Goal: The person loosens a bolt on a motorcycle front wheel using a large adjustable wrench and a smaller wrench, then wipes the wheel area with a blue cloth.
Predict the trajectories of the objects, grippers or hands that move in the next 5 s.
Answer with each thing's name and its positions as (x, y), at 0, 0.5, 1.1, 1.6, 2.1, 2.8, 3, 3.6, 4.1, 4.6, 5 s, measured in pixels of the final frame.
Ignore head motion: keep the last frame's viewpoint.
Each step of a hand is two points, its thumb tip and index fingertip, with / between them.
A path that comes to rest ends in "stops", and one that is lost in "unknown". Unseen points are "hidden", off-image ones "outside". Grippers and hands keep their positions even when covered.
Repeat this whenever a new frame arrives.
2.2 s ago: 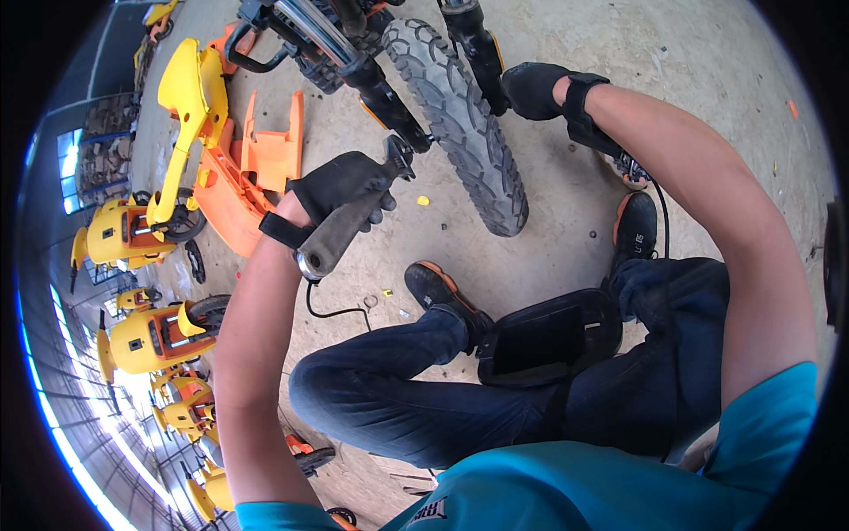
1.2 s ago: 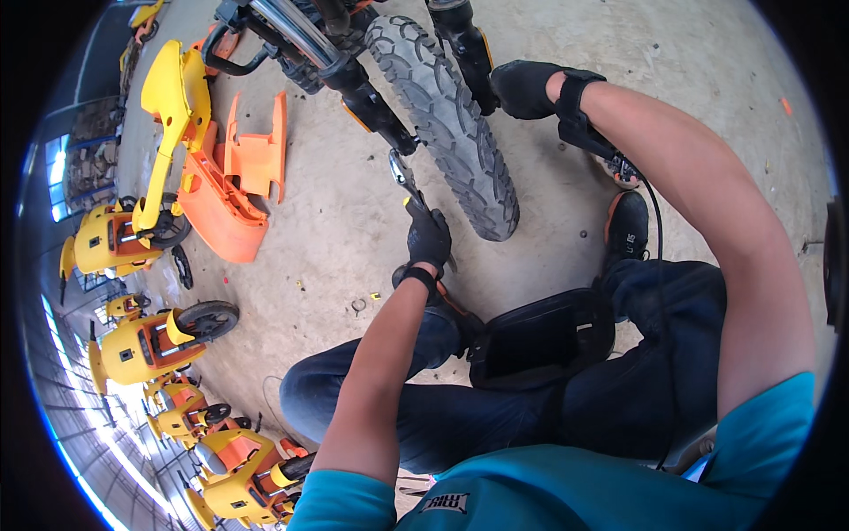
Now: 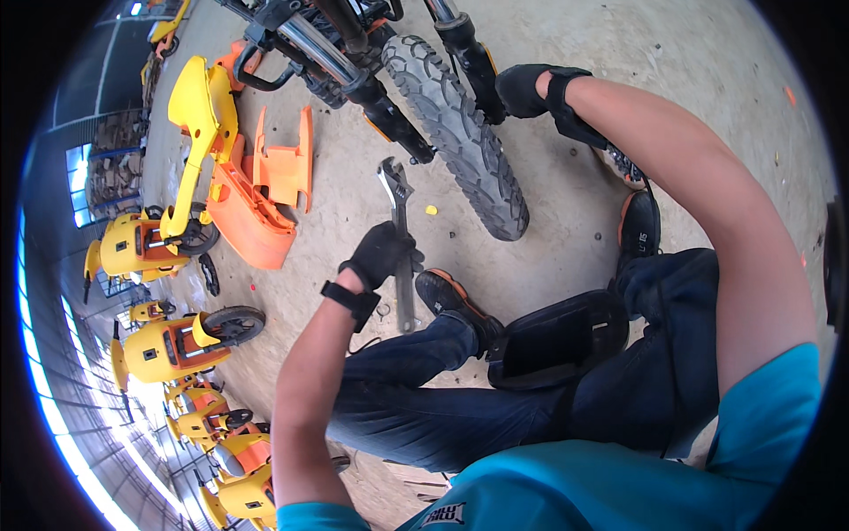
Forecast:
large adjustable wrench: (401, 244) (388, 250) (377, 228) (380, 221) (391, 227) (441, 240) (434, 243) (444, 231) (441, 205) (461, 227) (437, 233)
left hand: (413, 239)/(413, 240) (401, 244)/(402, 245) (396, 215)/(398, 220) (399, 202)/(402, 213) (412, 209)/(409, 216) (452, 233)/(440, 232) (446, 237)/(434, 235) (456, 230)/(441, 227) (460, 208)/(450, 201) (477, 240)/(473, 244) (460, 238)/(464, 239)

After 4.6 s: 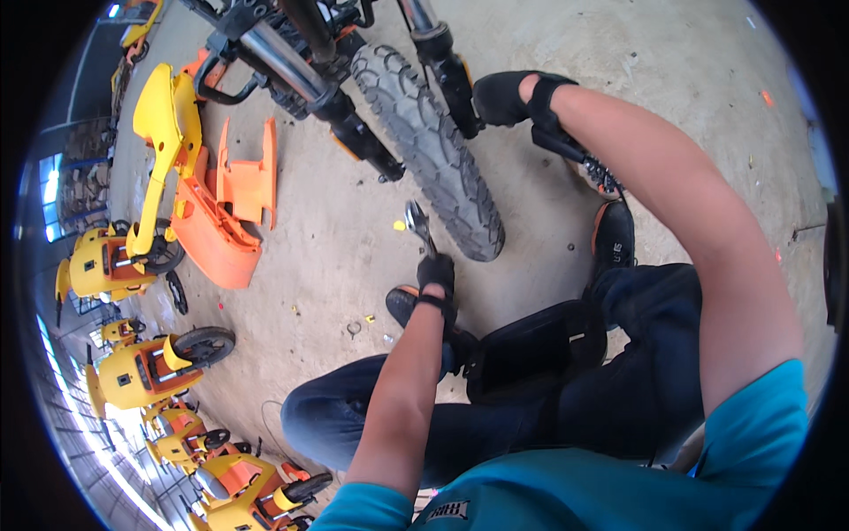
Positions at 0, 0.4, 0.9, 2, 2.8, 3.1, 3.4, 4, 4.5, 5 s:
large adjustable wrench: (428, 242) (406, 253) (371, 267) (371, 266) (413, 259) (415, 237) (411, 225) (409, 238) (384, 258) (372, 275)
left hand: (446, 255)/(442, 259) (429, 257)/(434, 258) (384, 261)/(395, 269) (386, 254)/(392, 262) (431, 261)/(424, 260) (435, 245)/(426, 239) (436, 231)/(435, 228) (431, 236)/(437, 238) (397, 245)/(408, 254) (388, 264)/(397, 268)

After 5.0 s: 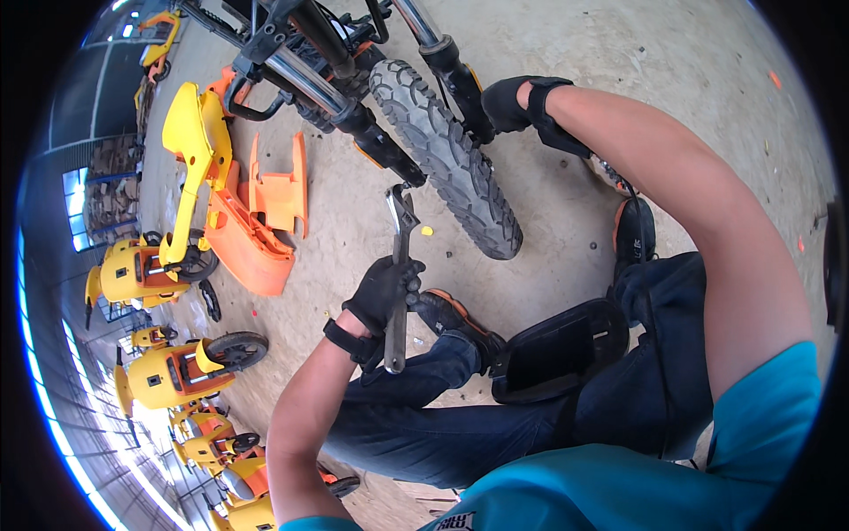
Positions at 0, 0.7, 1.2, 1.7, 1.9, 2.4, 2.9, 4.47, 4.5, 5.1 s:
large adjustable wrench: (399, 275) (361, 243) (374, 251) (443, 246) (439, 229) (444, 247) (423, 268) (397, 259) (403, 261) (406, 266)
left hand: (414, 264)/(423, 268) (376, 230)/(387, 233) (396, 235)/(399, 238) (460, 254)/(445, 249) (464, 237)/(441, 227) (464, 256)/(460, 254) (432, 263)/(443, 271) (407, 248)/(415, 258) (411, 249)/(418, 259) (417, 263)/(419, 264)
right hand: (512, 126)/(514, 123) (518, 126)/(511, 122) (514, 127)/(512, 122) (523, 124)/(516, 120) (514, 123)/(515, 119) (512, 120)/(513, 120) (509, 125)/(514, 125) (521, 151)/(528, 153) stops

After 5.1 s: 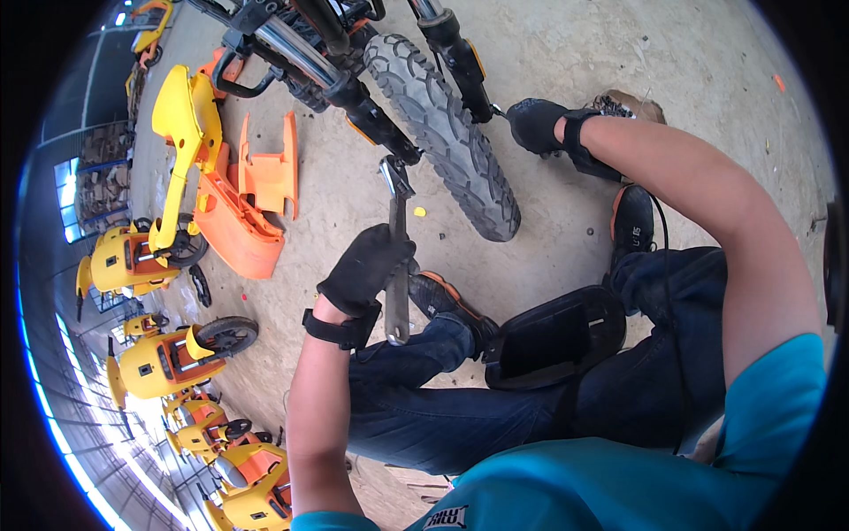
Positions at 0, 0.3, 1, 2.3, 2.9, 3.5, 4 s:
large adjustable wrench: (398, 247) (418, 248) (435, 244) (438, 213) (416, 225) (392, 217) (435, 218)
left hand: (411, 244)/(412, 245) (435, 256)/(428, 257) (455, 250)/(439, 247) (459, 217)/(460, 224) (433, 235)/(435, 240) (396, 230)/(390, 236) (459, 235)/(456, 234)

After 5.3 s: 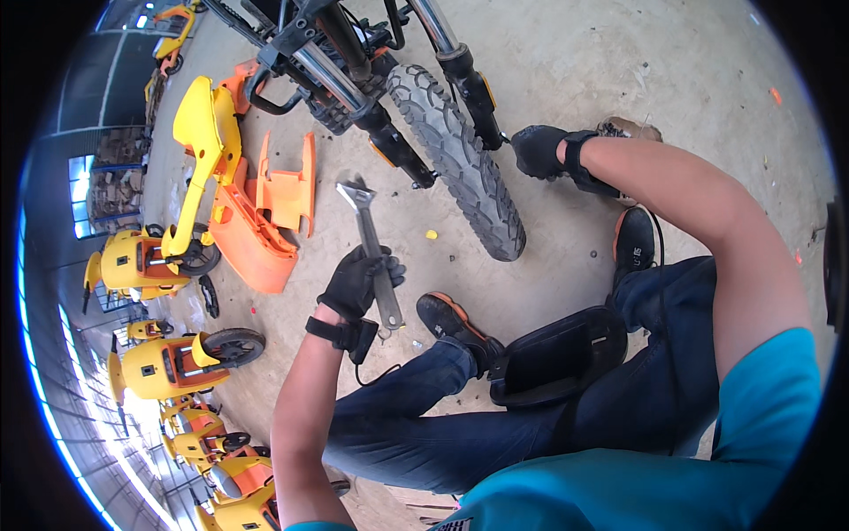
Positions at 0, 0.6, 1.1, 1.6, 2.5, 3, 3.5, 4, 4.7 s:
large adjustable wrench: (373, 252) (400, 270) (404, 264) (396, 249) (429, 258) (447, 262) (452, 262) (457, 256) (448, 228)
left hand: (383, 260)/(389, 253) (408, 283)/(410, 266) (414, 276)/(412, 256) (397, 252)/(406, 240) (448, 270)/(445, 252) (472, 268)/(461, 259) (474, 262)/(468, 261) (479, 264)/(468, 262) (463, 223)/(468, 225)
right hand: (527, 165)/(535, 165) (527, 162)/(533, 164) (534, 167)/(537, 161) (530, 164)/(537, 160) (528, 163)/(532, 159) (518, 165)/(521, 162) (520, 159)/(511, 139) stops

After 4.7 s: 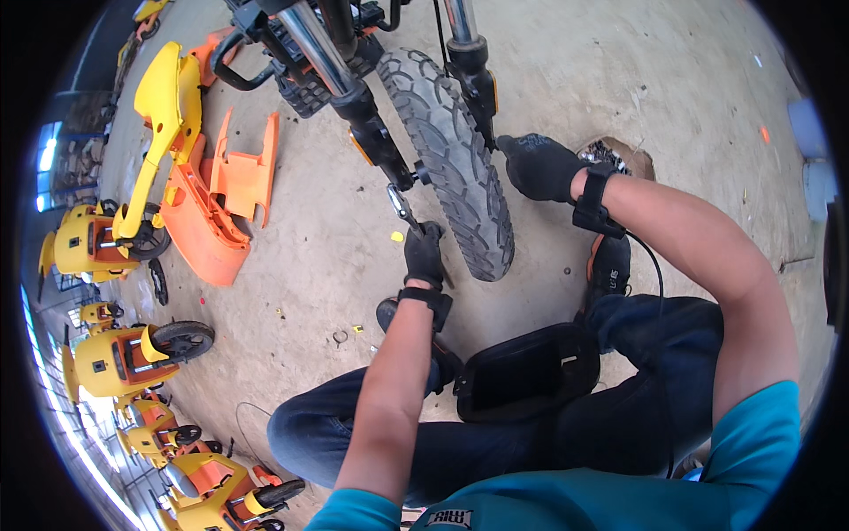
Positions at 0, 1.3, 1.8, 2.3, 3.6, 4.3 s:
large adjustable wrench: (418, 231) (370, 225) (344, 202) (345, 200) (387, 289) (369, 269)
left hand: (434, 226)/(439, 229) (369, 240)/(364, 234) (325, 212)/(330, 196) (349, 204)/(345, 204) (395, 268)/(410, 271) (377, 248)/(393, 250)

